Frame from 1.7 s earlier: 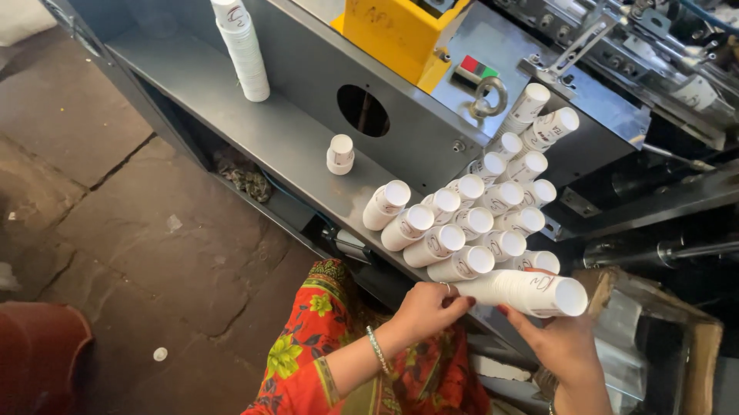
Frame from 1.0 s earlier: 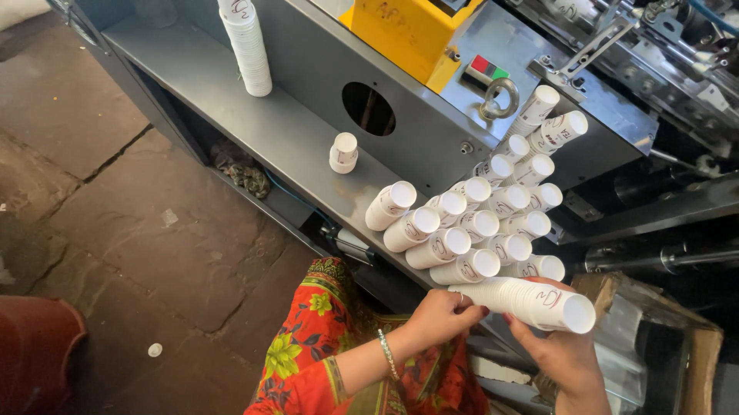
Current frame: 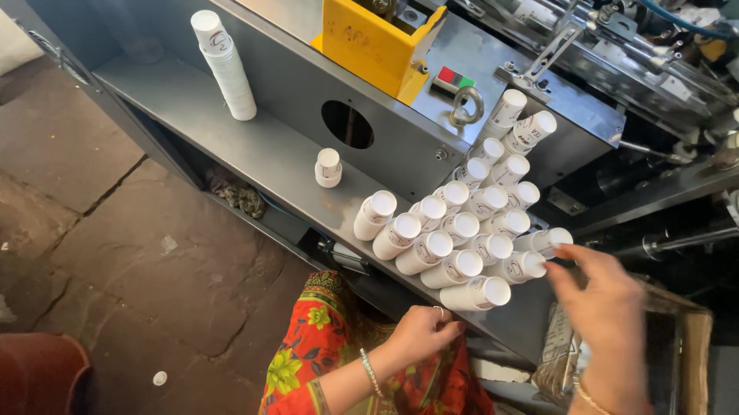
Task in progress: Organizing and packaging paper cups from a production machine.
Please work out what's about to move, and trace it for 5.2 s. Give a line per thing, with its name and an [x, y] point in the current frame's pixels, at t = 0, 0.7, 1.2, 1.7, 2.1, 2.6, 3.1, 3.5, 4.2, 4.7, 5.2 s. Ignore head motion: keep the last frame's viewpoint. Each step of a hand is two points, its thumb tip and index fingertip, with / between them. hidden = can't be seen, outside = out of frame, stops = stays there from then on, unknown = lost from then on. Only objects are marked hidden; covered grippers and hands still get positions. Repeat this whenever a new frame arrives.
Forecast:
short stack of white paper cups: [558, 240] [522, 217] [442, 99] [432, 83] stops
short stack of white paper cups: [538, 126] [538, 126] [538, 126] [541, 131] [529, 203] [556, 230] stops
clear plastic sleeve bag: hidden hidden hidden hidden hidden hidden [607, 321] [601, 370] [515, 376] [497, 351] [477, 302]
left hand: [460, 327]/[447, 333] [442, 317]/[430, 320] [427, 314]/[416, 318] [430, 316]/[420, 321] [431, 316]/[421, 320] [430, 329]/[420, 332] [464, 350]/[446, 357] [501, 339]/[494, 343] [505, 346]/[516, 333] [491, 370]/[483, 364] [442, 280]/[445, 278]
right hand: [546, 267]/[563, 246] [529, 230]/[543, 208] [444, 105]/[459, 93] [540, 135]/[554, 124] [544, 213]/[556, 198] [553, 273]/[564, 262] [594, 317]/[596, 310] [629, 360]/[622, 349] [505, 357]/[494, 340] [486, 330]/[486, 327] [484, 277]/[485, 272]

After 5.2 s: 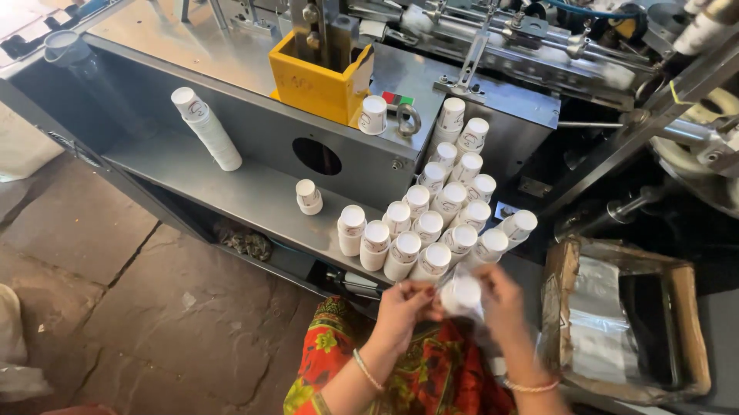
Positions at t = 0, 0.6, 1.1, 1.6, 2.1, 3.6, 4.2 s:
stack of white paper cups: [462, 300] [467, 393] [536, 410] hidden hidden hidden hidden
stack of white paper cups: [486, 248] [486, 248] [486, 248] [486, 248] [486, 248] [457, 281] [461, 281]
clear plastic sleeve bag: [468, 305] [465, 381] [529, 406] hidden hidden hidden hidden
clear plastic sleeve bag: hidden hidden hidden [611, 302] [553, 329] [479, 386] [469, 375]
left hand: [430, 289]/[433, 288] [463, 317]/[466, 322] [488, 373]/[491, 365] [470, 346]/[471, 347] [490, 335]/[489, 327] [469, 364]/[470, 367] [460, 331]/[469, 331]
right hand: [471, 280]/[472, 276] [476, 350]/[471, 341] outside/[547, 410] [589, 302]/[590, 295] [585, 356]/[583, 350] [466, 293]/[479, 274] [501, 341]/[488, 351]

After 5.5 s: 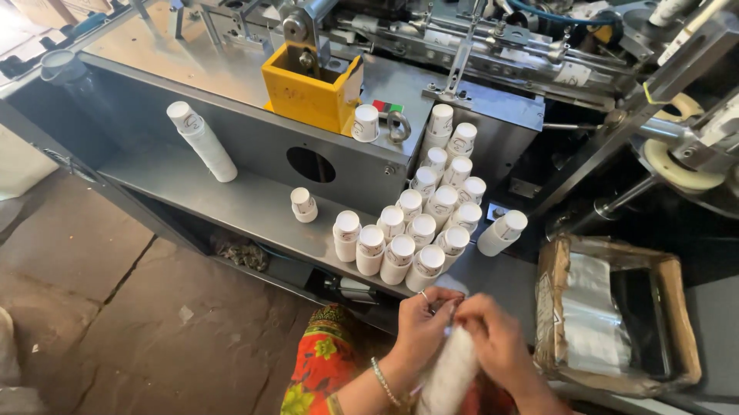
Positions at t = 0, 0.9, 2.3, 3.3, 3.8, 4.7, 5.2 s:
stack of white paper cups: [450, 246] [450, 246] [453, 251] [449, 278] [465, 282] [469, 390] hidden
clear plastic sleeve bag: hidden hidden [443, 366] [464, 386] [485, 314] [475, 378] hidden
left hand: [454, 304]/[457, 299] [465, 321]/[466, 330] [428, 316]/[432, 314] [459, 361]/[455, 369] [442, 288]/[448, 288] [481, 373]/[484, 355] [471, 362]/[478, 365]
right hand: [463, 319]/[463, 314] [580, 396]/[585, 386] [456, 257]/[464, 244] [475, 355]/[472, 359] [489, 271]/[490, 266] [520, 329]/[520, 325] outside

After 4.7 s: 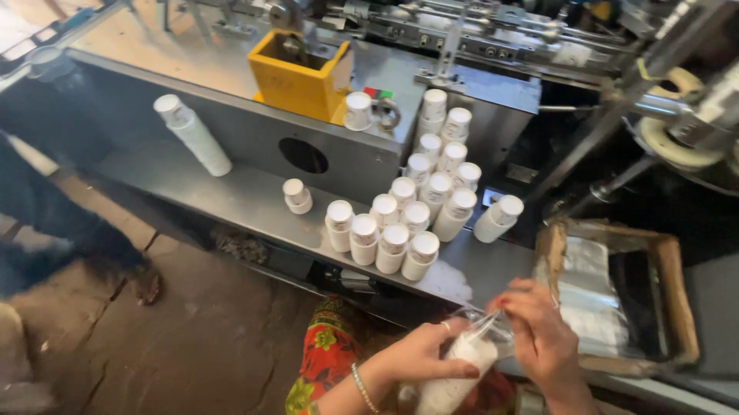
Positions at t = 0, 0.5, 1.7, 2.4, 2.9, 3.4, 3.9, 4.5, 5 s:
stack of white paper cups: [455, 213] [455, 213] [455, 213] [450, 215] [443, 269] [443, 269] [443, 269] [449, 276] [454, 372]
clear plastic sleeve bag: hidden hidden [515, 351] [450, 347] [458, 356] [458, 360] [457, 345] [461, 278] [452, 363]
left hand: [471, 355]/[475, 337] [463, 344]/[470, 347] [476, 307]/[484, 318] [442, 335]/[443, 335] [442, 346]/[465, 337] [438, 323]/[454, 305] [452, 342]/[443, 342] [421, 283]/[424, 283] [445, 294]/[452, 289]
right hand: [509, 310]/[508, 306] outside/[581, 404] [521, 340]/[512, 343] [456, 215]/[467, 203] [474, 294]/[478, 277] [476, 349]/[476, 352] [460, 319]/[457, 319] [454, 277]/[452, 271] [448, 330]/[444, 324]

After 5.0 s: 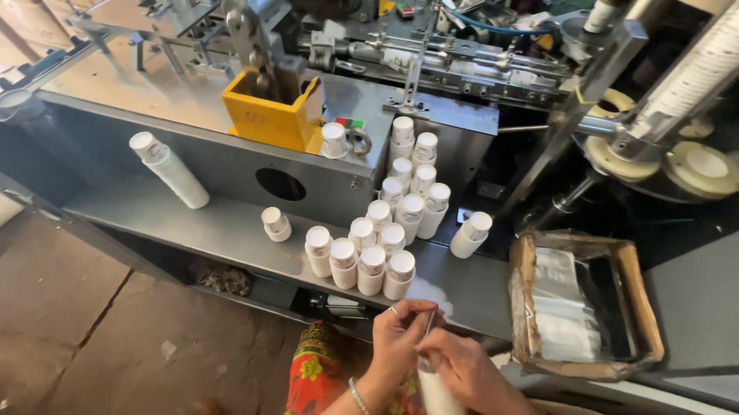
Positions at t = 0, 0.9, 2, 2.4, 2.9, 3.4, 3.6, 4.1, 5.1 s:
stack of white paper cups: [434, 209] [434, 209] [434, 209] [434, 209] [437, 258] [424, 285] [424, 285] [424, 285] [448, 388]
clear plastic sleeve bag: hidden hidden [464, 359] [413, 352] [412, 377] [456, 361] [443, 361] [451, 354] [445, 377]
left hand: [426, 312]/[432, 307] [450, 355]/[453, 358] [446, 326]/[448, 328] [404, 313]/[407, 319] [419, 349]/[418, 345] [433, 359]/[453, 342] [423, 342]/[440, 326] [452, 373]/[442, 371] [437, 313]/[442, 309]
right hand: [431, 347]/[427, 341] [576, 335]/[574, 338] [478, 345]/[480, 342] [442, 311]/[443, 304] [444, 263]/[455, 249] [460, 356]/[445, 332] [460, 359]/[458, 355] [441, 332]/[445, 336] [445, 351]/[438, 350]

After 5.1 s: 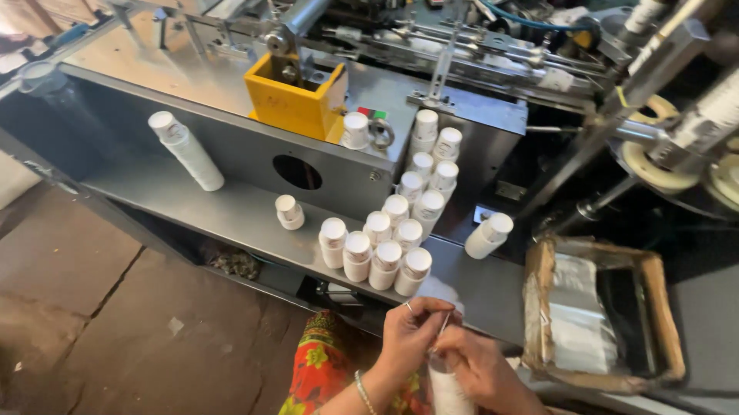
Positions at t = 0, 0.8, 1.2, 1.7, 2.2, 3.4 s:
clear plastic sleeve bag: hidden hidden [582, 293] [517, 338] [445, 364] [454, 366]
left hand: [443, 313]/[448, 308] [453, 359]/[456, 361] [448, 357]/[448, 356] [478, 330]/[480, 325] [435, 332]/[432, 337] [430, 345]/[445, 333]
right hand: [449, 352]/[442, 350] outside [564, 301]/[559, 290] [547, 357]/[540, 355] [452, 254]/[452, 244] [485, 368]/[478, 369]

